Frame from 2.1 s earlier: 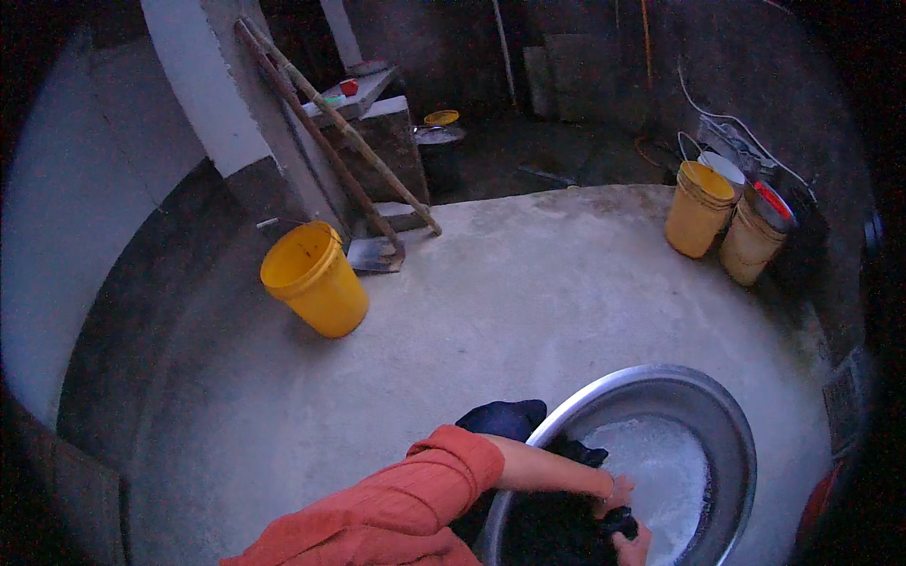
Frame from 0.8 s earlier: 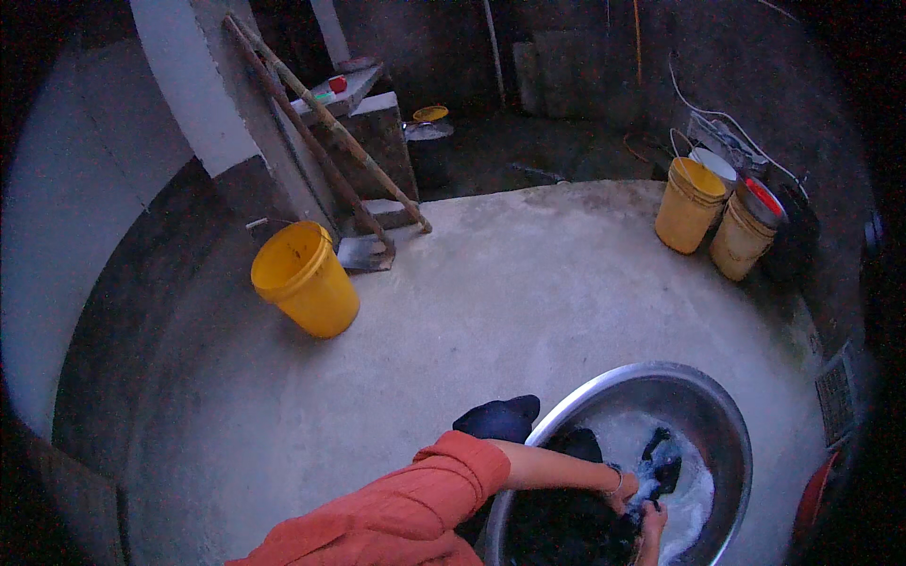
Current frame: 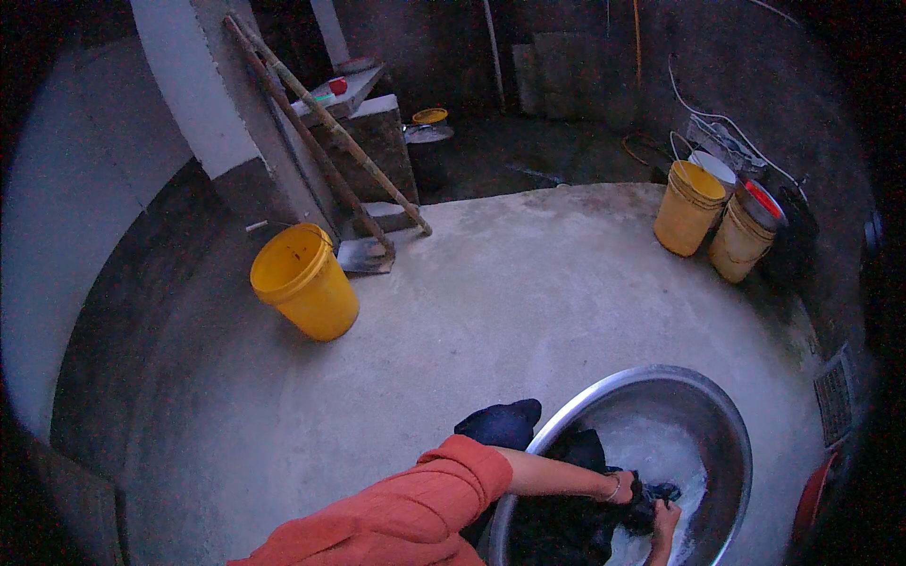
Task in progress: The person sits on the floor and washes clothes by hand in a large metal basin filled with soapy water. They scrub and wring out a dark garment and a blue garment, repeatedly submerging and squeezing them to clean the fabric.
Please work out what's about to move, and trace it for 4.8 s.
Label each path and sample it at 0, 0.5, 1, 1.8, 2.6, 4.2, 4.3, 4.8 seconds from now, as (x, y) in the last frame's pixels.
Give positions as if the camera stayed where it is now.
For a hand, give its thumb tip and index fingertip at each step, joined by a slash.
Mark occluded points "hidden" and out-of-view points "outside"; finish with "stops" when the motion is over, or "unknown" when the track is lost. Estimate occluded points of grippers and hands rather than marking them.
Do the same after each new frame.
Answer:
black garment: (578, 512) (548, 501) (538, 508) (536, 519) (538, 518) (539, 521) (539, 519) (527, 530)
left hand: (635, 487)/(633, 489) (625, 441)/(621, 453) (613, 441)/(608, 455) (603, 449)/(599, 463) (608, 454)/(604, 464) (611, 450)/(609, 471) (600, 442)/(601, 463) (606, 464)/(608, 476)
right hand: (665, 501)/(669, 503) (615, 469)/(619, 472) (661, 478)/(668, 485) (654, 482)/(664, 486) (646, 477)/(665, 479) (642, 474)/(655, 479) (628, 483)/(648, 485) (615, 466)/(611, 474)

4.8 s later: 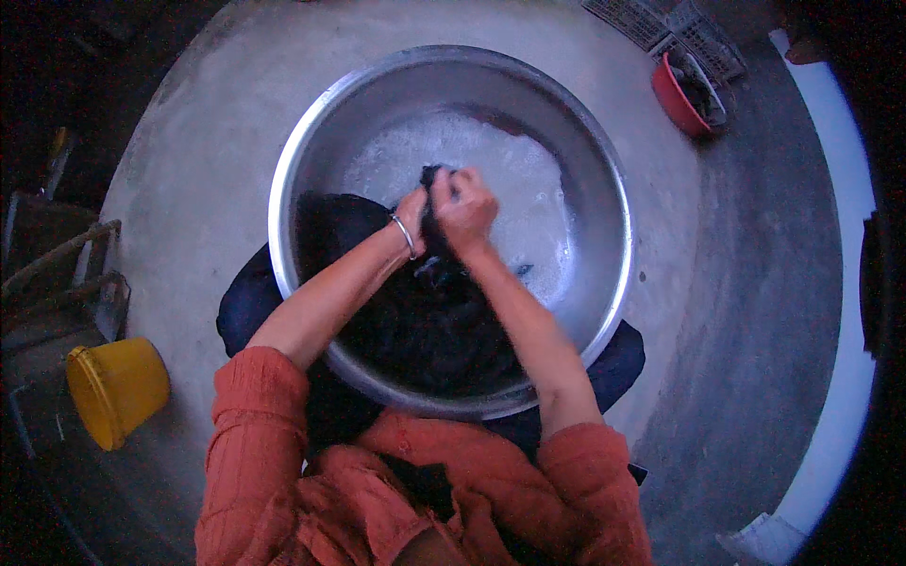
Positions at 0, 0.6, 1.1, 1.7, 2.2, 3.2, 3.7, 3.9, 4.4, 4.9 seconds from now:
black garment: (428, 297) (429, 294) (445, 288) (444, 300) (435, 271) (463, 236) (484, 224) (442, 226) (435, 241) (433, 218)
left hand: (438, 179)/(453, 188) (411, 158)/(436, 183) (478, 222)/(460, 195) (436, 252)/(445, 245) (442, 171)/(449, 169) (446, 161)/(451, 146) (481, 237)/(490, 214) (451, 167)/(439, 149) (439, 149)/(440, 139) (419, 102)/(421, 93)
right hand: (443, 174)/(449, 184) (416, 218)/(428, 200) (523, 196)/(534, 177) (532, 299)/(534, 295) (472, 235)/(468, 219) (541, 265)/(537, 239) (615, 135)/(593, 114) (535, 160)/(532, 151) (457, 298)/(467, 282) (529, 208)/(538, 167)

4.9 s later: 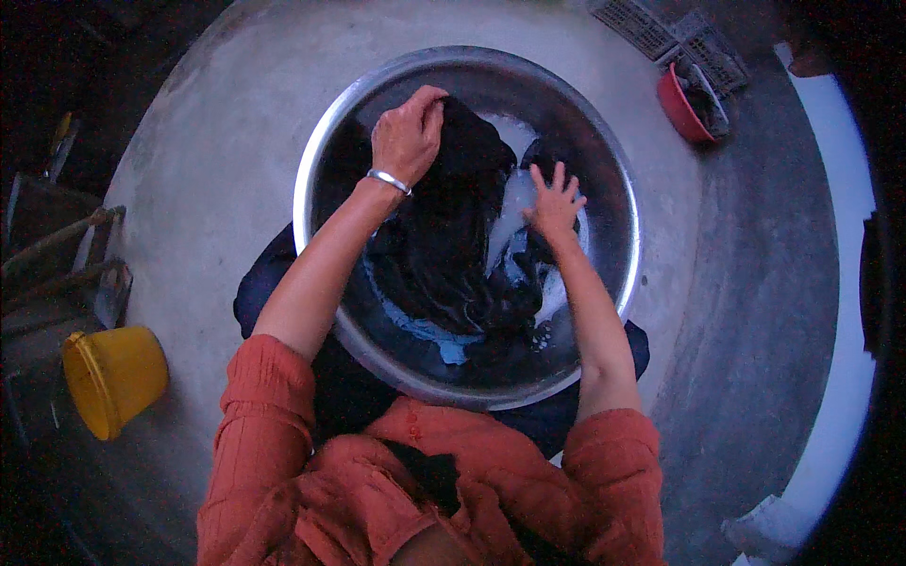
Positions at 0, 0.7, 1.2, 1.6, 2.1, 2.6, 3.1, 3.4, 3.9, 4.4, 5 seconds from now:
black garment: (447, 219) (455, 235) (472, 244) (465, 253) (464, 237) (461, 237) (464, 256) (466, 248) (461, 250) (464, 242) (462, 253)
left hand: (437, 106)/(439, 97) (476, 128)/(486, 121) (438, 237)/(441, 223) (468, 203)/(473, 161) (451, 191)/(443, 184) (443, 167)/(432, 159) (466, 157)/(478, 176) (478, 185)/(478, 170) (484, 216)/(483, 189) (449, 189)/(442, 143) (469, 185)/(466, 172)
right hand: (533, 211)/(544, 171) (479, 210)/(517, 162) (580, 202)/(614, 178) (493, 207)/(496, 185) (562, 189)/(586, 160) (516, 175)/(529, 149) (444, 214)/(447, 193) (502, 159)/(502, 154) (481, 248)/(485, 205) (552, 194)/(569, 153) (497, 187)/(506, 177)

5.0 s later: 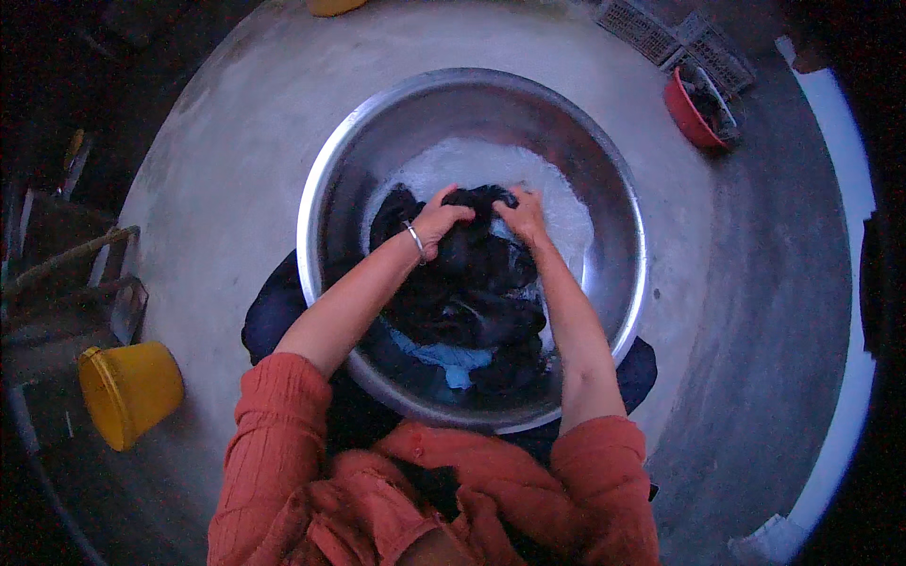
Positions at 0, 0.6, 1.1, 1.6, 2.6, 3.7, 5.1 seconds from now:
black garment: (460, 272) (458, 270) (435, 293) (457, 274) (472, 293) (466, 273) (464, 268)
left hand: (461, 203)/(459, 191) (446, 192)/(458, 199) (427, 179)/(447, 198) (444, 201)/(429, 192) (479, 290)/(471, 280) (446, 237)/(455, 205) (451, 206)/(436, 195)
right hand: (492, 203)/(501, 192) (489, 172)/(499, 166) (408, 236)/(422, 222) (491, 200)/(510, 181) (508, 201)/(511, 195) (535, 205)/(556, 200) (513, 188)/(536, 180)

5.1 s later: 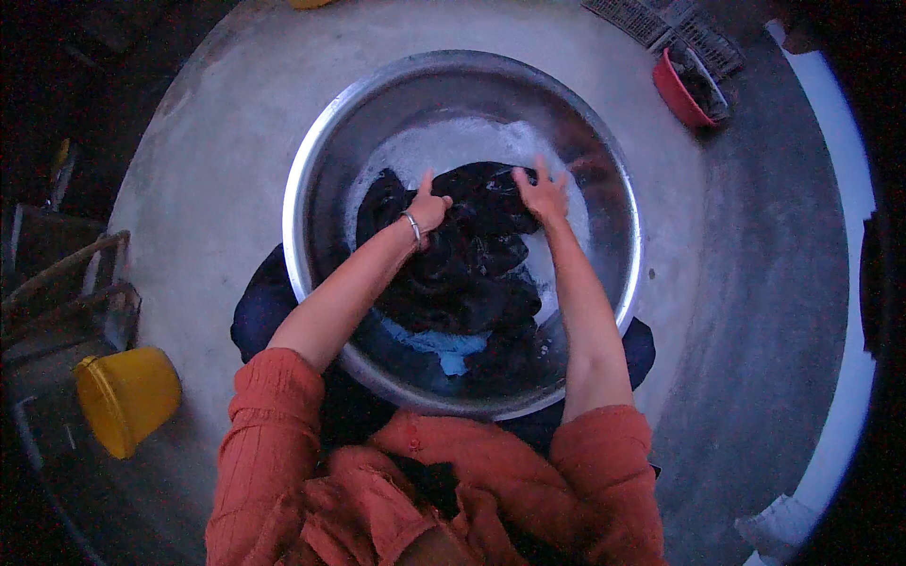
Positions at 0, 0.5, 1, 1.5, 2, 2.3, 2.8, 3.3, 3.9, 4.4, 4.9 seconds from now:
black garment: (462, 255) (441, 269) (451, 258) (455, 261) (433, 269) (454, 259) (435, 269) (454, 254) (447, 261) (459, 267) (469, 259)
left hand: (448, 192)/(433, 181) (454, 182)/(466, 194) (445, 167)/(429, 171) (459, 180)/(464, 192) (435, 167)/(453, 185) (459, 172)/(474, 187) (431, 156)/(451, 179) (446, 174)/(449, 187) (450, 167)/(461, 186) (474, 263)/(480, 212) (460, 242)/(450, 231)
right hand: (511, 174)/(534, 166) (440, 191)/(455, 201) (466, 194)/(476, 179) (504, 166)/(512, 175) (428, 217)/(438, 210) (501, 161)/(505, 164) (425, 219)/(435, 203) (520, 175)/(536, 165) (471, 159)/(476, 164) (532, 204)/(520, 174) (591, 196)/(579, 179)

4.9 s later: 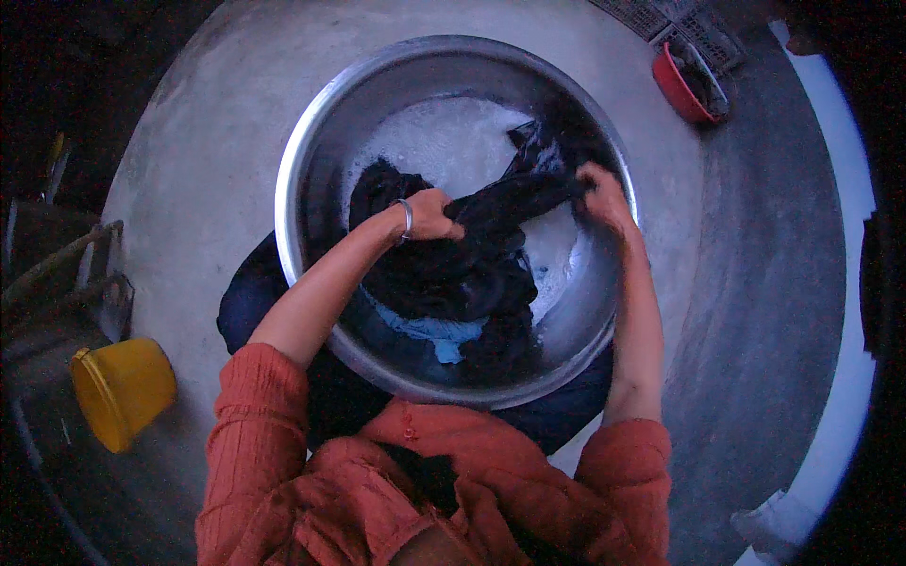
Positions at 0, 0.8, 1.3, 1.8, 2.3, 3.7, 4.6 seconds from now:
black garment: (467, 248) (468, 273) (462, 271) (447, 274) (459, 264) (443, 290) (503, 276)
left hand: (459, 231)/(448, 219) (476, 180)/(455, 171) (486, 172)/(493, 191) (471, 162)/(474, 178) (459, 170)/(460, 184) (465, 169)/(483, 193) (477, 250)/(483, 212)
right hand: (591, 186)/(578, 169) (502, 202)/(503, 182) (510, 183)/(519, 173) (477, 215)/(489, 200) (516, 166)/(542, 157) (453, 223)/(464, 218) (650, 258)/(642, 217)

